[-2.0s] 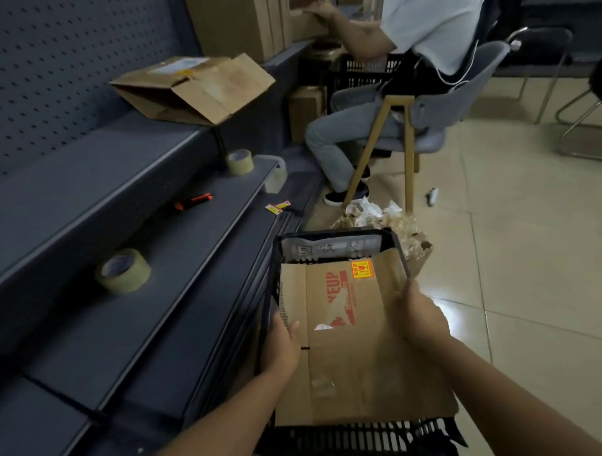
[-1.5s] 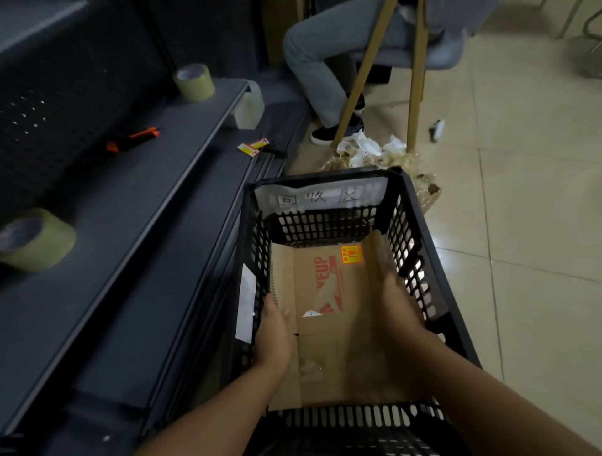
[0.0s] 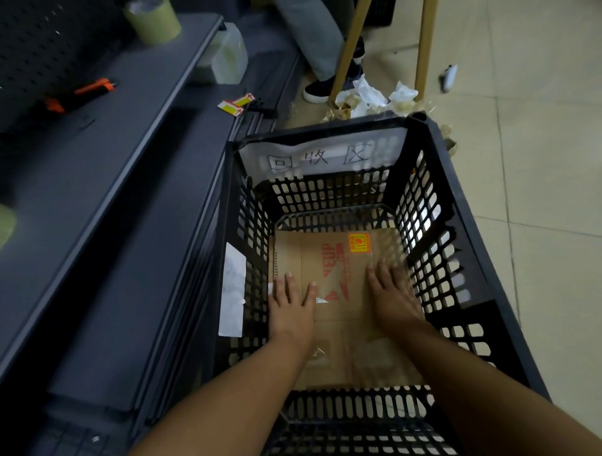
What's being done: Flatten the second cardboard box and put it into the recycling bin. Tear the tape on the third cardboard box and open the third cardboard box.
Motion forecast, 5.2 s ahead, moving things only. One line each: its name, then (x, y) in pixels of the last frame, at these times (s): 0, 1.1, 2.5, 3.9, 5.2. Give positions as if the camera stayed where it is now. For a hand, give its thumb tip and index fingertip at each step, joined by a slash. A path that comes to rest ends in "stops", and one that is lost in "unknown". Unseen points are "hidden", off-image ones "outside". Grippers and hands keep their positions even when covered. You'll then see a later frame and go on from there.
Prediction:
flattened cardboard box with red print: (342, 308) (310, 424) hidden hidden hidden
left hand: (309, 319)/(310, 276) (42, 337)/(42, 278) unknown
right hand: (379, 298)/(372, 262) (261, 275)/(299, 209) unknown

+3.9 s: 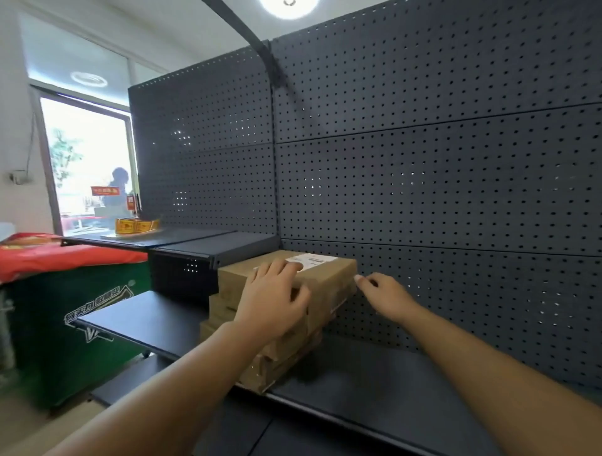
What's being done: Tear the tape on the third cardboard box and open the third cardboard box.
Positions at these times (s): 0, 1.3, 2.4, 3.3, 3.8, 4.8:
brown cardboard box with white shipping label: (306, 277) (302, 286) (499, 375) (508, 392) (513, 393) (514, 395)
strip of clear packing tape: hidden (344, 316) (595, 452) outside outside hidden
left hand: (305, 281)/(303, 263) (255, 270)/(256, 278) (433, 344)/(437, 357) (448, 345)/(428, 349) (439, 356)/(465, 353) (538, 405)/(517, 381)
right hand: (356, 273)/(363, 293) (344, 257)/(340, 271) (550, 354)/(552, 367) (563, 371)/(583, 402) (575, 378)/(579, 386) outside/(588, 421)

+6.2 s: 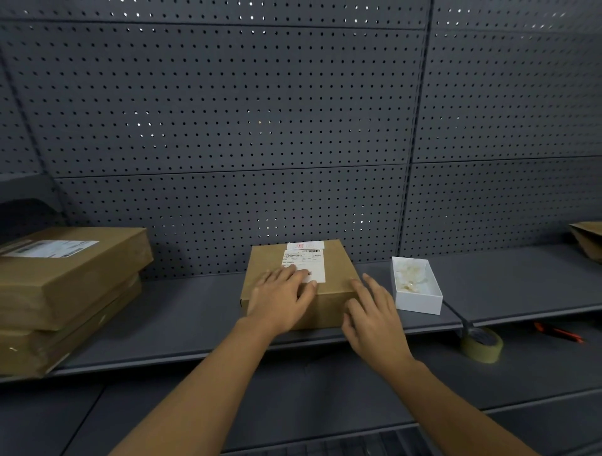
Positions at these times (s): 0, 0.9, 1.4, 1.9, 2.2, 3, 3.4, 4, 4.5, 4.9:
brown cardboard box with white shipping label: (301, 280) (301, 280) (301, 280) (301, 280) (301, 280) (297, 277) (296, 279) (281, 287) (291, 292) (293, 291)
strip of clear packing tape: hidden hidden hidden hidden hidden (345, 307) (359, 309) (340, 323) (350, 316) (339, 324)
left hand: (312, 281)/(306, 269) (312, 281)/(309, 270) (336, 298)/(330, 271) (332, 301)/(331, 267) (331, 301)/(331, 268) (339, 290)/(332, 266) (341, 292)/(331, 270) (339, 305)/(312, 280) (320, 324)/(324, 279) (299, 325)/(318, 286)
right hand: (351, 314)/(355, 315) (348, 319)/(356, 317) (351, 317)/(356, 313) (352, 310)/(356, 310) (355, 312)/(363, 315) (344, 298)/(355, 303) (368, 299)/(382, 302) (342, 307)/(337, 308) (354, 299)/(343, 304) (345, 307)/(330, 318)

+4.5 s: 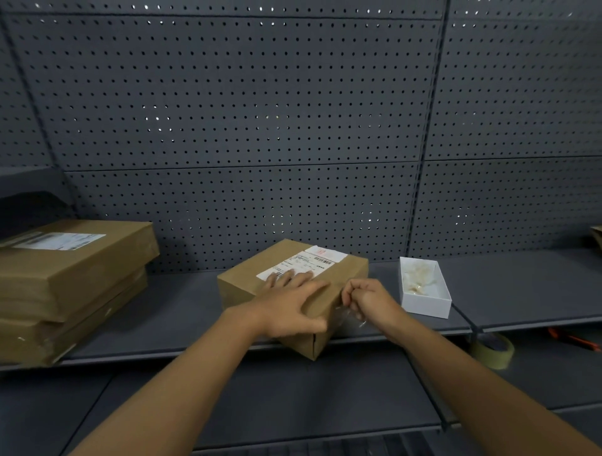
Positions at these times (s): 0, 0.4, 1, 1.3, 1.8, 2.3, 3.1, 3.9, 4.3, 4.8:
brown cardboard box with white shipping label: (293, 291) (296, 291) (305, 284) (305, 284) (303, 283) (302, 284) (290, 279) (287, 282) stops
strip of clear packing tape: (354, 318) (342, 325) (329, 321) (332, 316) (324, 314) (353, 306) (352, 309) (360, 311) (364, 315) (359, 304)
left hand: (322, 325)/(328, 279) (300, 326)/(322, 286) (301, 312)/(312, 280) (306, 321)/(317, 271) (302, 324)/(315, 269) (315, 320)/(318, 268) (333, 266)/(316, 258) (323, 279)/(314, 263) (322, 276)/(316, 272) (321, 279)/(314, 271)
right hand: (359, 300)/(347, 305) (349, 308)/(333, 319) (337, 306)/(320, 306) (346, 302)/(342, 312) (304, 335)/(317, 310) (335, 306)/(359, 305) (372, 311)/(363, 304) (367, 305)/(356, 308) (370, 296)/(359, 308) (362, 303)/(347, 305)

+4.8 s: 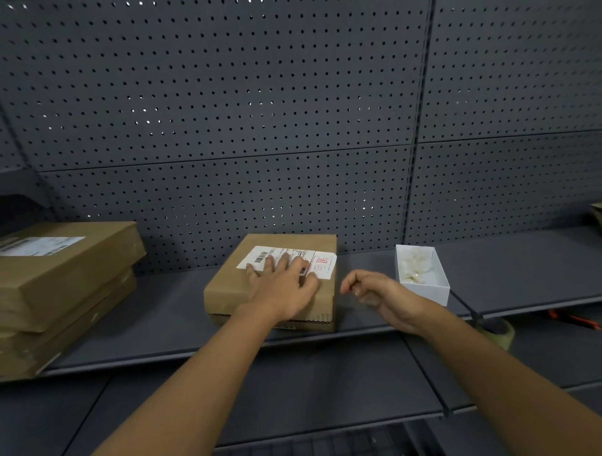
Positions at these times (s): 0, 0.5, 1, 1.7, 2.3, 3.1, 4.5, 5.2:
brown cardboard box with white shipping label: (275, 280) (273, 282) (268, 284) (268, 284) (268, 284) (272, 283) (266, 286) (263, 285)
strip of clear packing tape: (354, 297) (346, 267) (324, 269) (316, 266) (339, 269) (419, 259) hidden hidden
left hand: (313, 272)/(306, 264) (306, 278)/(305, 268) (335, 271)/(337, 253) (329, 278)/(323, 246) (337, 275)/(337, 250) (338, 285)/(335, 257) (280, 296)/(290, 285) (300, 274)/(301, 263)
right hand: (356, 296)/(342, 298) (352, 267)/(353, 262) (332, 263)/(339, 264) (326, 271)/(329, 264) (347, 264)/(346, 266) (434, 258)/(423, 261) (318, 291)/(335, 268) (308, 288)/(331, 275)

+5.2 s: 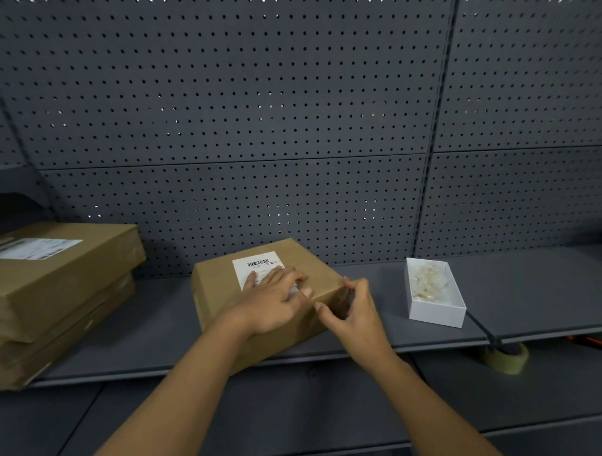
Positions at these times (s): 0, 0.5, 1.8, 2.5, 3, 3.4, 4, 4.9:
right hand: (315, 304)/(340, 290) (323, 308)/(338, 294) (316, 308)/(323, 311) (314, 308)/(321, 318) (314, 308)/(320, 315) (316, 306)/(319, 313) (310, 300)/(318, 315) (343, 312)/(338, 319)

